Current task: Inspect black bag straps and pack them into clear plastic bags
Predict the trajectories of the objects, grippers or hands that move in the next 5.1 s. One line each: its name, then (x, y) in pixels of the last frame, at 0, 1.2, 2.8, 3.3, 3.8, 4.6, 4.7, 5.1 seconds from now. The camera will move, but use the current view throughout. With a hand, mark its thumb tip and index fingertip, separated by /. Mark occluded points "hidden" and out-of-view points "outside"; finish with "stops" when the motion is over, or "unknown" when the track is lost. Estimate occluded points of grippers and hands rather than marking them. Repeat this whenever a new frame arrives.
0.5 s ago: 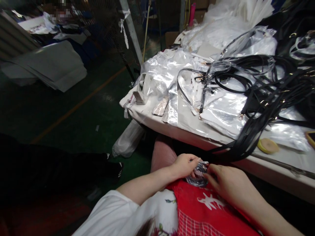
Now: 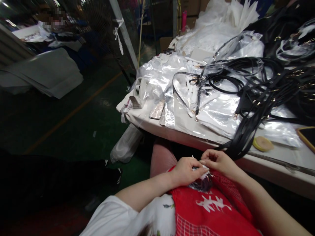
black strap in clear plastic sleeve: (202, 181) (196, 174) hidden hidden hidden hidden hidden hidden
black strap in clear plastic sleeve: (203, 73) (203, 73) (203, 73) (203, 73) (200, 77) (204, 90) (203, 90) (217, 110)
left hand: (206, 169)/(205, 173) (204, 157)/(200, 166) unknown
right hand: (202, 160)/(205, 162) (207, 159)/(202, 155) (305, 75)/(302, 76) (235, 108)/(235, 110) (194, 105)/(194, 105) (190, 141)/(192, 145) (191, 142)/(193, 147) (224, 106)/(221, 108)

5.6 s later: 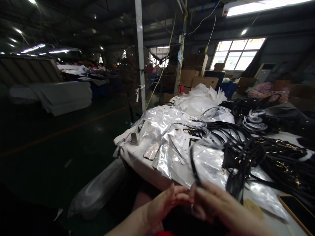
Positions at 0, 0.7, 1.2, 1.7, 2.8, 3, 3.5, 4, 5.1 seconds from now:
black strap in clear plastic sleeve: (193, 163) (213, 197) (180, 208) (180, 203) (187, 210) (188, 212) (191, 217) (186, 217) (188, 208)
left hand: (178, 187)/(191, 192) (193, 229)/outside (174, 177)/(178, 180) (178, 182)/(187, 189) (183, 194)/(185, 196) (181, 196)/(183, 199) (186, 214)/(180, 234) (181, 216)/(176, 229) (185, 205)/(186, 229)
right hand: (194, 189)/(189, 198) (209, 169)/(205, 170) (190, 232)/(186, 235) (188, 208)/(183, 217) (197, 215)/(202, 230) (199, 217)/(207, 232) (198, 225)/(197, 216) (198, 217)/(191, 225) (197, 194)/(193, 188)

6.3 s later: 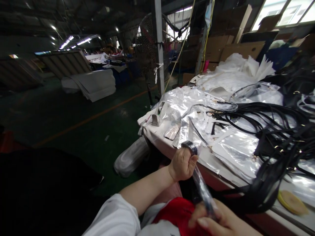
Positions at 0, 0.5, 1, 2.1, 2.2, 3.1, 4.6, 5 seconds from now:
black strap in clear plastic sleeve: (195, 167) (209, 187) (192, 158) (186, 159) (185, 152) (207, 178) (204, 205) (202, 206)
left hand: (198, 159)/(200, 155) (214, 170)/(207, 193) (191, 142)/(198, 145) (183, 140)/(188, 158) (178, 134)/(187, 148) (214, 186)/(202, 189) (211, 187)/(209, 188) (207, 190)/(207, 196)
right hand: (200, 215)/(193, 224) (213, 177)/(212, 188) (188, 196)/(183, 201) (215, 179)/(212, 165) (212, 176)/(208, 167) (219, 187)/(215, 184) (206, 196)/(202, 198) (231, 159)/(230, 158)

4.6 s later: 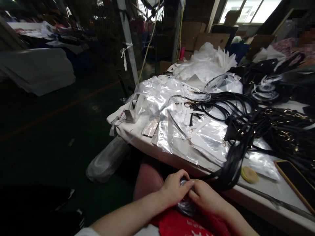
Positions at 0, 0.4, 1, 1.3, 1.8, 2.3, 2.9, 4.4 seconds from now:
black strap in clear plastic sleeve: (186, 201) (184, 201) (184, 201) (185, 202) (185, 205) stops
white paper strip: hidden hidden hidden hidden hidden (213, 147) (192, 200) (190, 210)
left hand: (192, 182)/(190, 182) (188, 184)/(188, 189) (190, 185)/(190, 189) (190, 186)/(190, 190) (191, 188)/(191, 192) (190, 189)/(190, 192) (186, 184)/(188, 192) (188, 186)/(190, 193)
right hand: (188, 190)/(184, 194) (208, 150)/(207, 148) (207, 149)/(205, 148) (205, 148)/(204, 148) (206, 149)/(204, 148) (213, 143)/(212, 144) (204, 204)/(210, 213) (196, 215)/(201, 218)

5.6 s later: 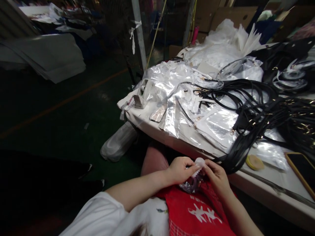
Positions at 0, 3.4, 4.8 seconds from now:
black strap in clear plastic sleeve: hidden (200, 80) (197, 163)
left hand: (201, 168)/(198, 174) (190, 155)/(188, 146) (163, 160)/(154, 169)
right hand: (202, 164)/(201, 169) (226, 103)/(224, 102) (192, 178)/(197, 180)

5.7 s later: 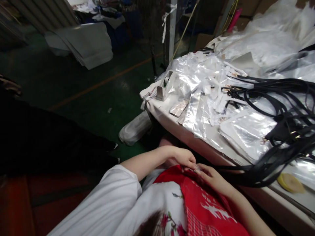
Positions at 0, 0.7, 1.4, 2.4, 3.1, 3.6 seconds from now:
black strap in clear plastic sleeve: (198, 169) (201, 167) (204, 168) (193, 152) (195, 145) (218, 156)
left hand: (193, 171)/(186, 169) (185, 164)/(182, 165) (192, 162)/(185, 168) (187, 116)/(188, 117) (199, 126)/(204, 132) (217, 156)/(208, 165)
right hand: (197, 173)/(193, 173) (214, 172)/(214, 182) (220, 173)/(216, 178) (200, 177)/(201, 182) (185, 167)/(182, 166) (221, 161)/(214, 149)

